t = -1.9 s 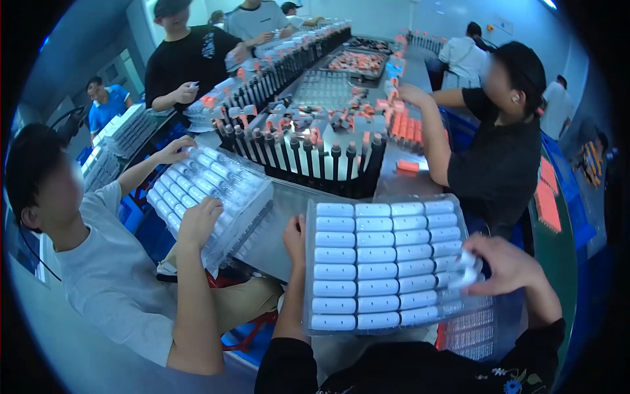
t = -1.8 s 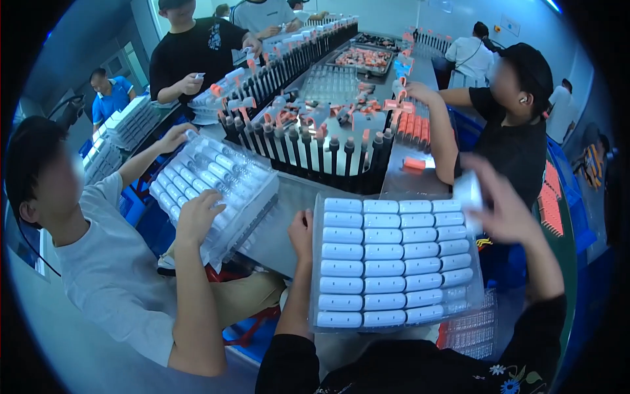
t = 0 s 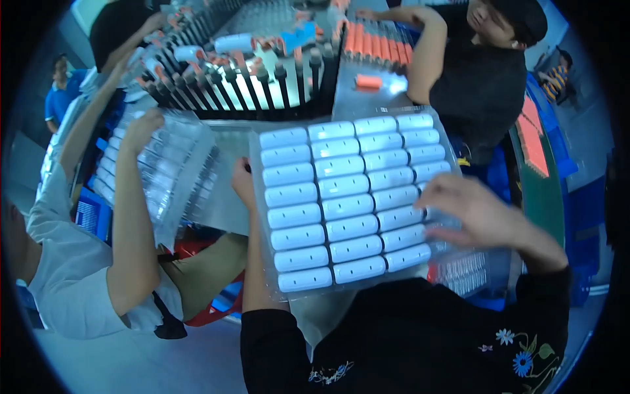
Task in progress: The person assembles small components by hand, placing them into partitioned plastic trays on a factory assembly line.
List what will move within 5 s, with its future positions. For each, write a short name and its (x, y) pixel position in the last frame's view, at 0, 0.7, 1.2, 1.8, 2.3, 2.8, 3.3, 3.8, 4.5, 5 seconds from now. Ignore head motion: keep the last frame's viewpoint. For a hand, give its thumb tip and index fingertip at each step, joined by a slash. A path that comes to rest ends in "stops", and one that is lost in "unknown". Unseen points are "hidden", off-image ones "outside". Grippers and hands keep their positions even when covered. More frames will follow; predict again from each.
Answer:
clear partitioned plastic tray: (358, 197) (370, 188) (370, 188) (371, 183) (369, 181) (371, 184) (369, 180) (371, 187) (379, 191) (375, 192)
pair of white plastic casings: (407, 247) (419, 74) (326, 29) (310, 9) (254, 42) hidden hidden hidden hidden hidden
pair of white plastic casings: (357, 258) (357, 258) (357, 258) (357, 258) (357, 258) (357, 258) (357, 258) (352, 261) outside (324, 39)
left hand: (263, 156)/(262, 160) (269, 152)/(270, 160) (270, 153)/(271, 161) (273, 149)/(273, 157) (274, 147)/(275, 154) (272, 153)/(272, 157) (269, 144)/(268, 151) (265, 153)/(265, 159) (267, 150)/(270, 158) (264, 150)/(271, 161)
right hand: (433, 235)/(425, 210) (417, 101)/(413, 50) (326, 41)/(335, 22) (314, 29)/(323, 28) (269, 75)/(275, 54) (382, 272)/(378, 234) (420, 246)/(418, 213) (366, 276)/(360, 242) (365, 3)/outside (329, 53)/(340, 30)

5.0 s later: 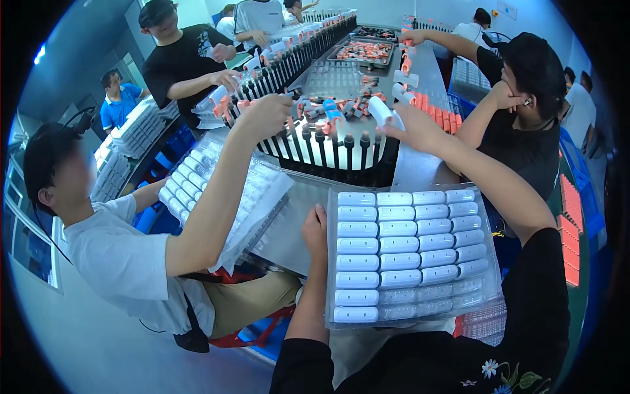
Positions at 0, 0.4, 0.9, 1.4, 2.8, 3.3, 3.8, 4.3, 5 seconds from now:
pair of white plastic casings: (384, 113) (395, 89) hidden hidden hidden hidden hidden hidden hidden
pair of white plastic casings: (355, 305) (355, 305) (355, 305) (343, 309) (368, 113) hidden hidden hidden hidden
pair of white plastic casings: (357, 271) (357, 271) (357, 271) (357, 271) (357, 271) (357, 271) (344, 276) (383, 174) (418, 31)
right hand: (387, 127)/(396, 105) (371, 105)/(380, 105) (372, 276)/(359, 254) (357, 325)/(348, 294) (361, 127)/(363, 107) (330, 171)/(334, 155) (359, 288)/(356, 262) (391, 202)/(379, 142) (412, 26)/(412, 12)

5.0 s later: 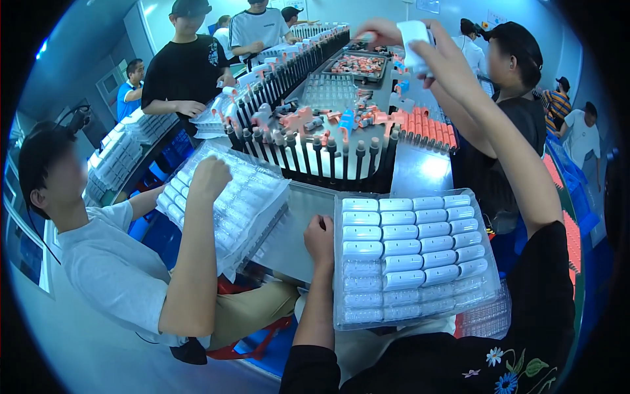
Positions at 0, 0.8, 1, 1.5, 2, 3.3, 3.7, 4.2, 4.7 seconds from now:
pair of white plastic casings: (417, 47) (382, 129) (387, 115) hidden hidden hidden hidden hidden hidden
pair of white plastic casings: (362, 241) (362, 241) (362, 241) (362, 241) (354, 236) (376, 116) hidden hidden hidden
pair of white plastic casings: (360, 212) (360, 212) (360, 212) (360, 212) (360, 212) (360, 212) (360, 212) (359, 168) (369, 106)
right hand: (413, 43)/(412, 29) (375, 141)/(380, 124) (381, 123)/(381, 106) (360, 218)/(357, 199) (371, 249)/(361, 217) (372, 121)/(383, 114) (373, 215)/(365, 193) (366, 184)/(355, 152) (368, 110)/(378, 113)

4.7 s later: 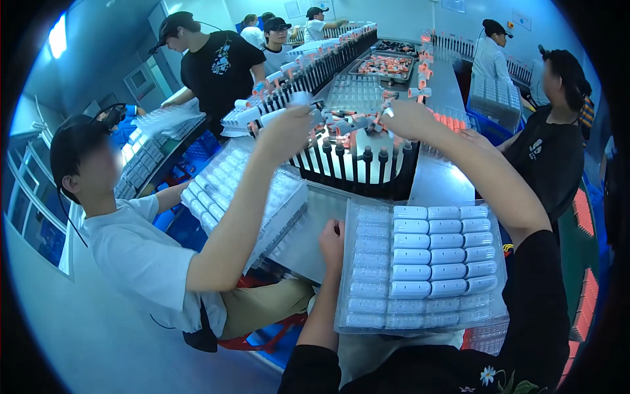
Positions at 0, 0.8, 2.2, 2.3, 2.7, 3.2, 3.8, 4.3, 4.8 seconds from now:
clear partitioned plastic tray: (425, 266) (425, 265) (418, 268) (418, 268) (415, 275) (424, 263) stops
pair of white plastic casings: (388, 112) (432, 130) (313, 122) (306, 123) (262, 139) (406, 122) (404, 103) (382, 123) hidden
right hand: (386, 117)/(397, 120) (429, 118)/(434, 127) (319, 133)/(329, 125) (315, 132)/(320, 119) (278, 147)/(283, 134) (418, 131)/(404, 115) (400, 120)/(401, 96) (373, 135)/(372, 120) (387, 214)/(378, 189)

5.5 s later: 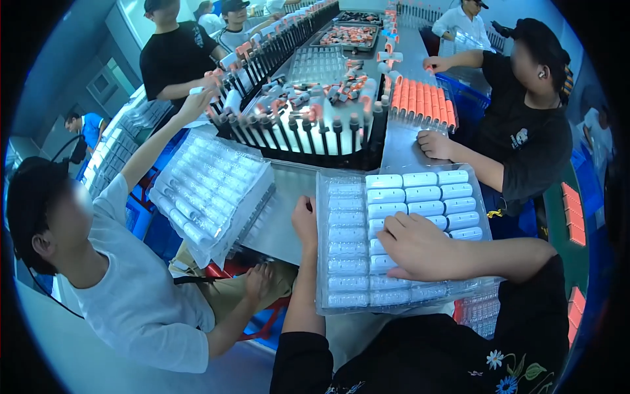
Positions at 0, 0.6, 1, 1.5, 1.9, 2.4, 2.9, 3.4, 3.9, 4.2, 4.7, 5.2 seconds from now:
pair of white plastic casings: (384, 255) (403, 88) (354, 96) (355, 93) hidden hidden hidden hidden hidden hidden hidden hidden
pair of white plastic casings: (386, 217) (386, 217) (386, 217) (386, 217) (386, 217) (383, 222) (395, 115) (356, 92) (374, 92) (367, 81) hidden hidden
right hand: (394, 268)/(390, 236) (399, 82)/(402, 86) (353, 117)/(366, 99) (358, 101)/(350, 85) (375, 185)/(361, 175) (395, 234)/(388, 206) (398, 124)/(390, 94) (367, 97)/(346, 86) (371, 100)/(378, 83) (365, 82)/(375, 79) (403, 194)/(394, 178) (389, 198)/(382, 174)

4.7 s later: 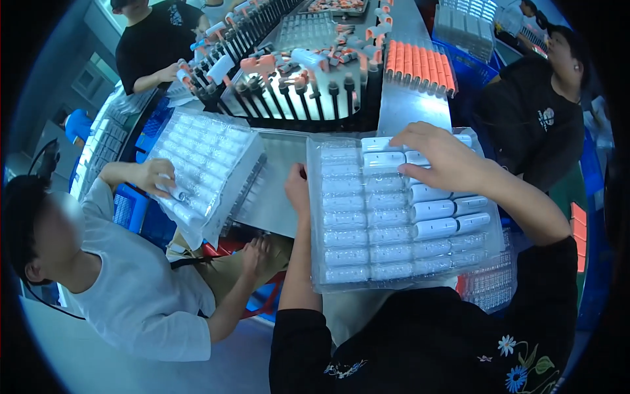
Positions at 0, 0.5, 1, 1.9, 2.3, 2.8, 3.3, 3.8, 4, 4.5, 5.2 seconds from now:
clear partitioned plastic tray: (404, 209) (400, 210) (409, 204) (405, 205) (409, 203) (406, 209) (410, 212) (409, 212) (397, 204) (393, 204) (378, 222)
pair of white plastic casings: (382, 152) (377, 158) (365, 47) (272, 146) (377, 29) (280, 63) (347, 36) hidden hidden hidden hidden
left hand: (307, 165)/(306, 174) (311, 170)/(309, 176) (312, 169)/(311, 174) (314, 169)/(314, 174) (311, 165)/(311, 173) (312, 169)/(311, 174) (310, 167)/(309, 175) (310, 166)/(309, 170) (300, 168)/(300, 174) (429, 245)/(426, 222) (437, 238)/(440, 200)
right hand: (405, 163)/(394, 146) (389, 167)/(381, 142) (382, 69)/(354, 57) (276, 154)/(274, 127) (363, 35)/(377, 31) (279, 76)/(279, 61) (338, 47)/(347, 35) (413, 159)/(413, 148) (456, 225)/(452, 200) (467, 162)/(467, 156) (433, 117)/(447, 119)

